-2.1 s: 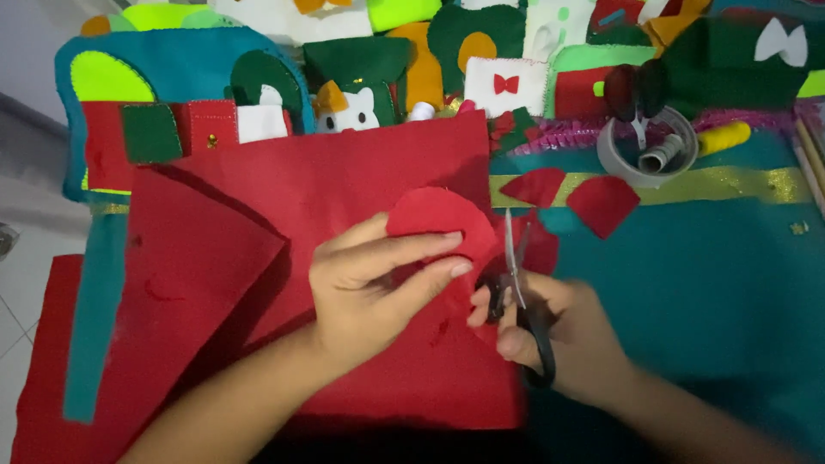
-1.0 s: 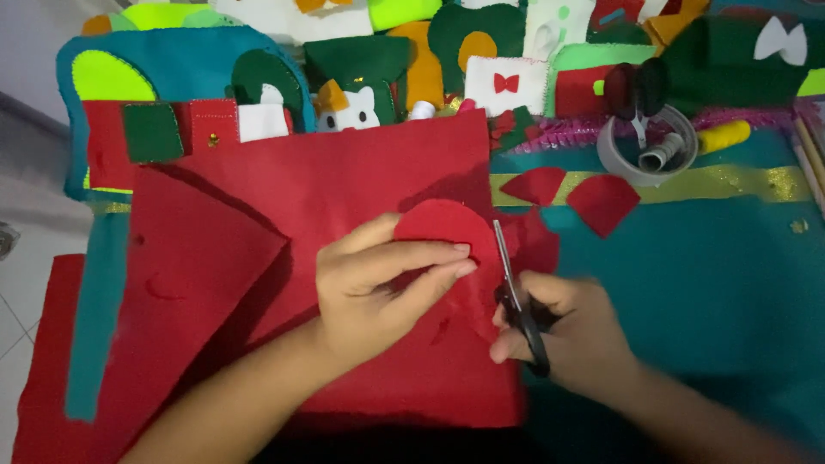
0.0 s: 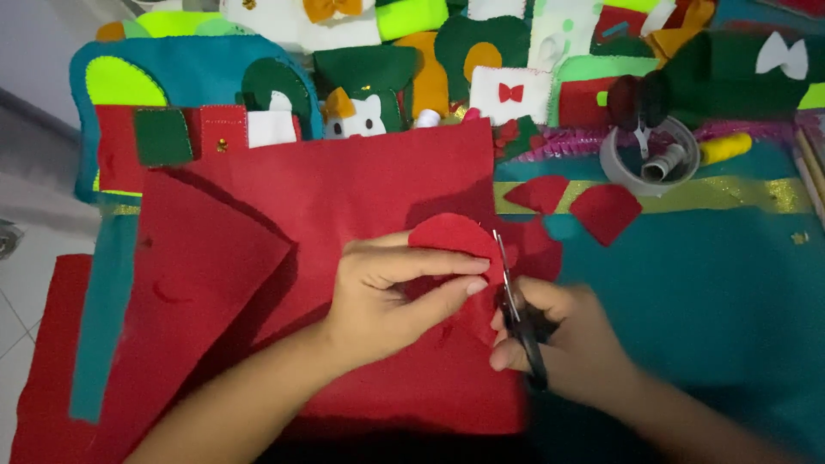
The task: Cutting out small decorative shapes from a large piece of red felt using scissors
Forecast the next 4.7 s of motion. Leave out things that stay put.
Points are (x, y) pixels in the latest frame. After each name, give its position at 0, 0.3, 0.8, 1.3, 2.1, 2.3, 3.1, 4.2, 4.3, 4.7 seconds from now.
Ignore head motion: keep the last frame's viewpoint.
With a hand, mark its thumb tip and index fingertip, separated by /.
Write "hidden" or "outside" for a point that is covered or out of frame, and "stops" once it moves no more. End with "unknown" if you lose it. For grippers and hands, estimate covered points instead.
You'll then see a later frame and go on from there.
black-handled scissors: (514, 312) (511, 312) (520, 308) (519, 310) (514, 307) (526, 301) (520, 305) (519, 305) (519, 304) (529, 303)
right hand: (483, 358)/(498, 336) (483, 357)/(503, 338) (500, 356)/(507, 338) (491, 353)/(506, 337) (483, 350)/(505, 334) (497, 348)/(509, 329) (488, 348)/(505, 330) (491, 349)/(512, 337) (492, 348)/(511, 335) (504, 347)/(513, 335)

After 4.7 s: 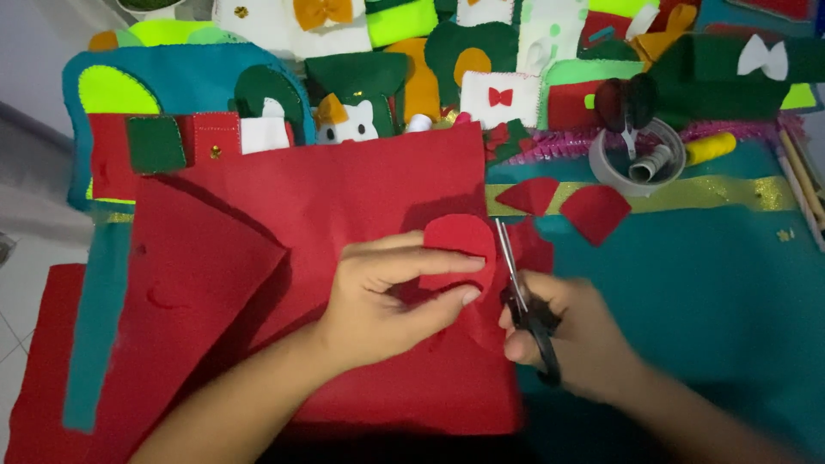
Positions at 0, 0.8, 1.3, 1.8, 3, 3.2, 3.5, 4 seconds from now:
fan-shaped red felt piece: (459, 251) (465, 256) (459, 252) (461, 255) (458, 267) (457, 269) (460, 273) (461, 276)
left hand: (476, 294)/(480, 258) (478, 299)/(486, 265) (473, 291)/(474, 270) (477, 295)/(476, 280) (478, 303)/(486, 262) (475, 302)/(486, 263) (474, 309)/(489, 271) (472, 307)/(491, 271)
right hand: (497, 347)/(506, 335) (491, 346)/(507, 335) (490, 351)/(511, 340) (502, 348)/(509, 340) (494, 351)/(516, 344) stops

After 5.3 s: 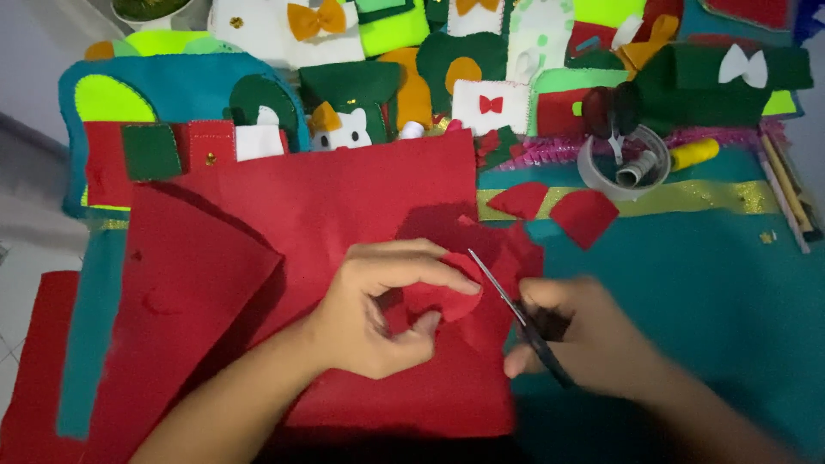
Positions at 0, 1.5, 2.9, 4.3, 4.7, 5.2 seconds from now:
black-handled scissors: (518, 317) (510, 308) (567, 316) (545, 324) (595, 287) (627, 261)
fan-shaped red felt piece: (446, 289) (451, 198) (485, 232) (486, 268) (501, 277) (510, 264)
left hand: (443, 318)/(477, 292) (438, 220)/(433, 213) (477, 251)/(492, 230) (511, 286)/(505, 216) (530, 305)/(491, 199) (488, 270)/(478, 198)
right hand: (498, 365)/(534, 344) (550, 353)/(531, 286) (599, 356)/(583, 315) (522, 376)/(519, 338) (553, 321)/(554, 289) (569, 276)/(580, 255)

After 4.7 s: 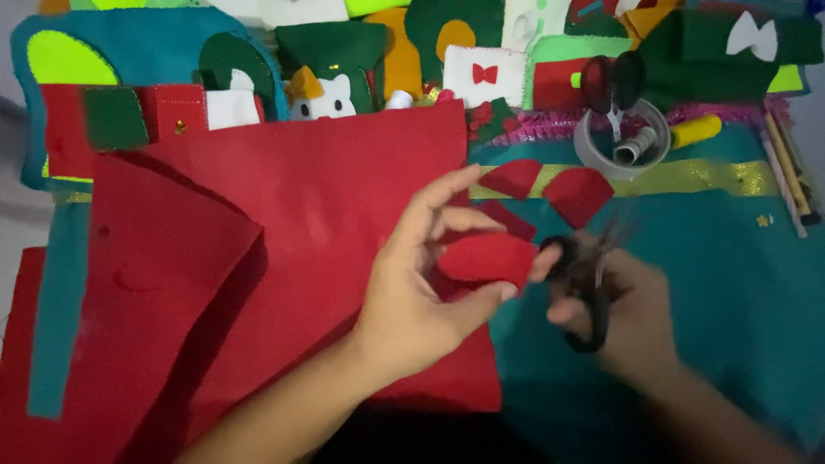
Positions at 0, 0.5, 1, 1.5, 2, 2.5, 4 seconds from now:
black-handled scissors: (586, 271) (622, 244) (515, 316) (509, 310) stops
fan-shaped red felt piece: (487, 259) (498, 245) (446, 198) (512, 241) (511, 244) (503, 247) (516, 237)
fan-shaped red felt piece: (577, 195) (577, 195) (577, 195) (575, 194) (574, 241) (598, 291) (539, 248)
left hand: (517, 289)/(478, 174) (474, 251)/(466, 174) (434, 216)/(427, 188) (482, 252)/(438, 168) (483, 252)/(459, 186) (472, 249)/(458, 206) (504, 267)/(507, 250)
right hand: (542, 305)/(544, 271) (560, 258)/(573, 236) (557, 361)/(526, 278) (595, 193)/(606, 183) (601, 250)/(600, 250) (634, 279)/(638, 279) (562, 278)/(562, 260)

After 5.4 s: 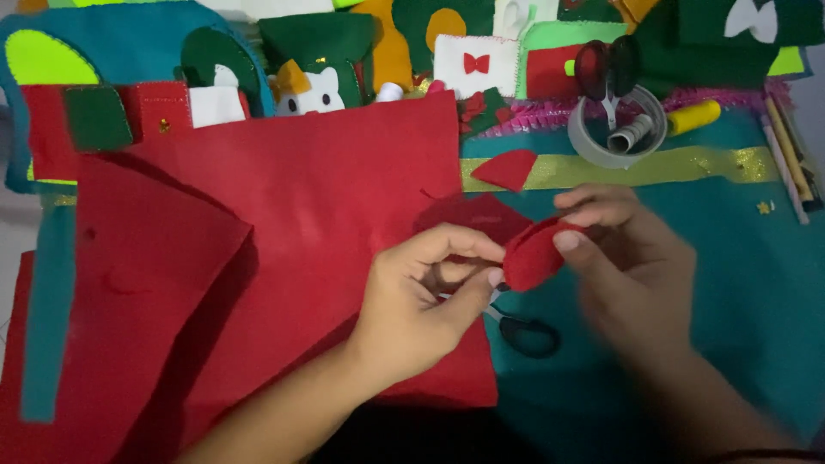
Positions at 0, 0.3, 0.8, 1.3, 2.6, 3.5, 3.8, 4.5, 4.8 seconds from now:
fan-shaped red felt piece: (526, 241) (532, 243) (518, 227) (488, 241) (492, 257) (521, 249) (528, 261) (526, 253) (523, 242)
fan-shaped red felt piece: (538, 255) (539, 252) (518, 234) (486, 247) (490, 265) (521, 254) (528, 267) (526, 257) (522, 247)
left hand: (499, 276)/(506, 257) (509, 281)/(500, 250) (485, 257)/(471, 234) (482, 246)/(494, 231) (491, 256)/(497, 231) (496, 261)/(471, 201) (504, 271)/(484, 212) (477, 249)/(464, 204) (505, 271)/(483, 182)
right hand: (563, 241)/(566, 221) (569, 241)/(571, 223) (570, 245)/(567, 230) (537, 264)/(530, 241) (529, 272)/(526, 252) (576, 242)/(569, 226) (553, 258)/(546, 242) (557, 267)/(561, 257) (544, 287)/(534, 281)

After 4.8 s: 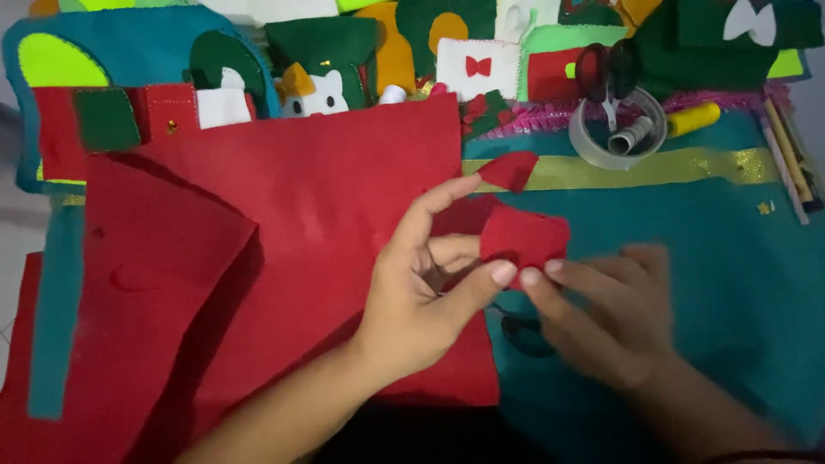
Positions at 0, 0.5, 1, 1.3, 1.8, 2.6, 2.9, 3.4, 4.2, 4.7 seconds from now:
black-handled scissors: (505, 313) (505, 313) (505, 313) (503, 302) (590, 306) (534, 315) (534, 321) (530, 318) stops
fan-shaped red felt piece: (525, 240) (520, 255) (490, 249) (480, 237) (448, 225) (460, 237) (463, 239) (463, 244) (474, 254) (473, 252)
fan-shaped red felt piece: (523, 245) (516, 262) (487, 254) (476, 241) (442, 229) (456, 239) (459, 241) (459, 246) (471, 257) (470, 254)
left hand: (507, 268)/(485, 180) (494, 259)/(489, 192) (472, 238)/(475, 223) (449, 229)/(459, 225) (469, 255)/(451, 223) (494, 269)/(483, 237) (497, 268)/(487, 239) (499, 271)/(484, 238) (506, 287)/(493, 243) (497, 274)/(483, 234)
right hand: (545, 285)/(535, 278) (556, 271)/(552, 224) (522, 291)/(521, 290) (545, 352)/(524, 294) (577, 357)/(570, 282) (529, 400)/(512, 339) (523, 397)/(510, 337) (523, 396)/(516, 337) (530, 402)/(522, 341) (521, 404)/(535, 348)

